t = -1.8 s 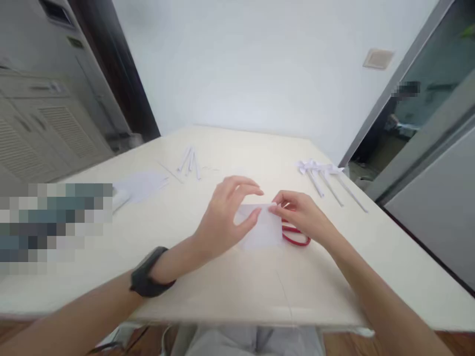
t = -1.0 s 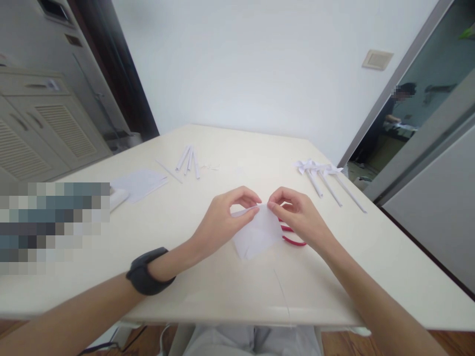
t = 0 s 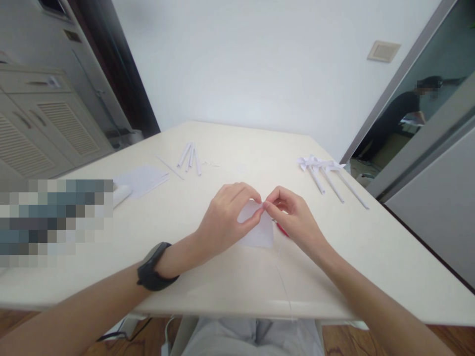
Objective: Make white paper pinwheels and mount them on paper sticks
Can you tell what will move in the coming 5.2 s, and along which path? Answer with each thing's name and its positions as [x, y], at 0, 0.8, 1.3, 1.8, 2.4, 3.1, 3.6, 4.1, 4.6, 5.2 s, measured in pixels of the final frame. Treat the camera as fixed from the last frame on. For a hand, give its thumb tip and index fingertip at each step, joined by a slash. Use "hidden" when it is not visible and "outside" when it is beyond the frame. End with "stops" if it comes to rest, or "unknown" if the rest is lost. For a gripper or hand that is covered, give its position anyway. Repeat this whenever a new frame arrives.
white square pinwheel paper: [258, 231] [255, 230] [249, 239] [249, 237] [250, 235] [255, 235] [253, 239] [256, 236] [259, 238] [258, 245]

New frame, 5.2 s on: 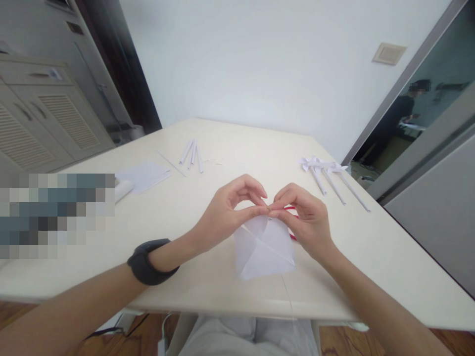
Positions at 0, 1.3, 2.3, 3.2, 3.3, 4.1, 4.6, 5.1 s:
white square pinwheel paper: [263, 244] [269, 245] [267, 243] [257, 232] [257, 231] [250, 224] [249, 221] [256, 226]
red-handled scissors: [290, 220] [290, 220] [290, 220] [285, 220] [284, 221] [283, 193] [277, 194] [276, 197]
left hand: [270, 207]/[265, 199] [271, 210]/[266, 195] [271, 207]/[270, 203] [262, 197]/[264, 201] [261, 196]/[263, 200] [256, 187]/[257, 191] stops
right hand: [270, 211]/[274, 214] [274, 209]/[273, 209] [273, 207]/[275, 208] [292, 221]/[293, 223] [290, 223]/[292, 223] [268, 210]/[286, 190] [268, 214]/[283, 192] [275, 210]/[281, 193]

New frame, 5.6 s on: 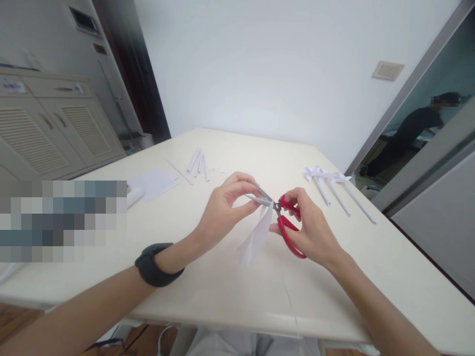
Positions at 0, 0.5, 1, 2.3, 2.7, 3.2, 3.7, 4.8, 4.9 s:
white square pinwheel paper: [258, 235] [261, 240] [259, 238] [258, 230] [258, 232] [267, 245] [259, 247] [263, 248] [264, 249]
red-handled scissors: [281, 210] [280, 210] [280, 210] [281, 211] [282, 211] [288, 218] [288, 226] [300, 238] [300, 238]
left hand: [263, 200]/[266, 202] [262, 201]/[266, 201] [262, 202]/[268, 202] [264, 202]/[266, 203] [265, 202]/[268, 202] [270, 208]/[265, 210] [267, 212]/[265, 209] stops
right hand: [276, 226]/[285, 208] [279, 223]/[285, 207] [278, 221]/[285, 207] [276, 223]/[286, 209] [275, 221]/[289, 211] [285, 218]/[288, 213] [285, 214]/[282, 211] [274, 218]/[269, 215] [276, 217]/[271, 216]

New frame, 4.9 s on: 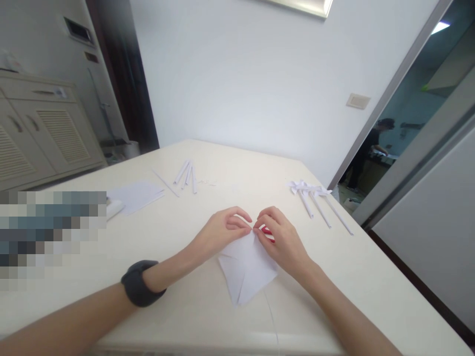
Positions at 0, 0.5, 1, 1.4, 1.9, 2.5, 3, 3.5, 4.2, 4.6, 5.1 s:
white square pinwheel paper: [247, 263] [245, 255] [249, 256] [251, 257] [251, 241] [252, 233] [248, 227] [249, 226] [248, 226] [248, 229] [249, 230]
left hand: [250, 229]/[251, 223] [253, 244]/[256, 234] [253, 247]/[256, 243] [254, 246]/[255, 245] [251, 235]/[256, 229] [250, 230]/[252, 218] [250, 227]/[250, 215] [250, 227]/[250, 215] [250, 225]/[249, 219] [251, 229]/[251, 221] [251, 230]/[250, 224]
right hand: [260, 230]/[255, 230] [261, 224]/[259, 228] [262, 224]/[259, 228] [265, 222]/[262, 226] [264, 226]/[263, 232] [289, 206]/[285, 204] [269, 217]/[270, 219] [272, 217]/[269, 221] [315, 203]/[316, 198] [268, 219]/[267, 221] [294, 207]/[294, 194]

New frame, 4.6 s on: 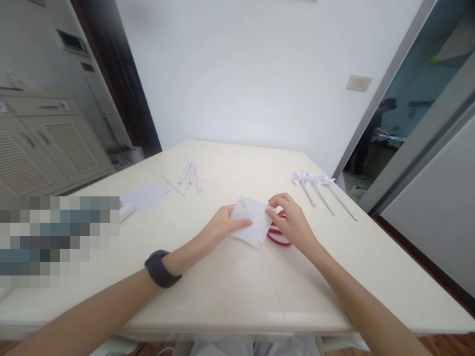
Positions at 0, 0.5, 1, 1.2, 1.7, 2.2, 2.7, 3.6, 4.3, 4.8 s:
right hand: [270, 210]/[269, 212] [294, 197]/[293, 185] [269, 209]/[269, 207] [273, 208]/[272, 211] [278, 206]/[274, 211] [299, 204]/[293, 208] [279, 206]/[275, 202] [277, 205]/[275, 206] [267, 215]/[263, 216] [260, 218]/[257, 219]

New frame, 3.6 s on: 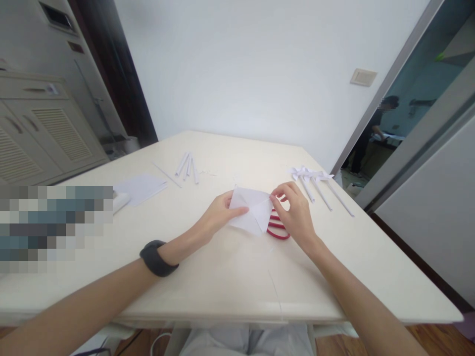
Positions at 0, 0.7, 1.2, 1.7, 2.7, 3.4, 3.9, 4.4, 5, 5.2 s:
white square pinwheel paper: [250, 211] [246, 214] [247, 215] [248, 214] [253, 224] [253, 223] [253, 223] [254, 223] [253, 225] [250, 217]
left hand: [251, 207]/[252, 197] [251, 210]/[247, 200] [252, 211]/[249, 200] [251, 211]/[248, 199] [254, 221]/[254, 209] [253, 220]/[254, 208] [254, 218]/[253, 208] [255, 219]/[255, 206] [253, 218]/[254, 204] [252, 213]/[251, 199]
right hand: [275, 198]/[273, 199] [265, 208]/[261, 209] [258, 211]/[255, 211] [261, 210]/[253, 199] [258, 214]/[256, 213] [260, 211]/[258, 215] [259, 211]/[257, 214] [259, 211]/[258, 214] [257, 212]/[256, 214] [265, 203]/[259, 201]

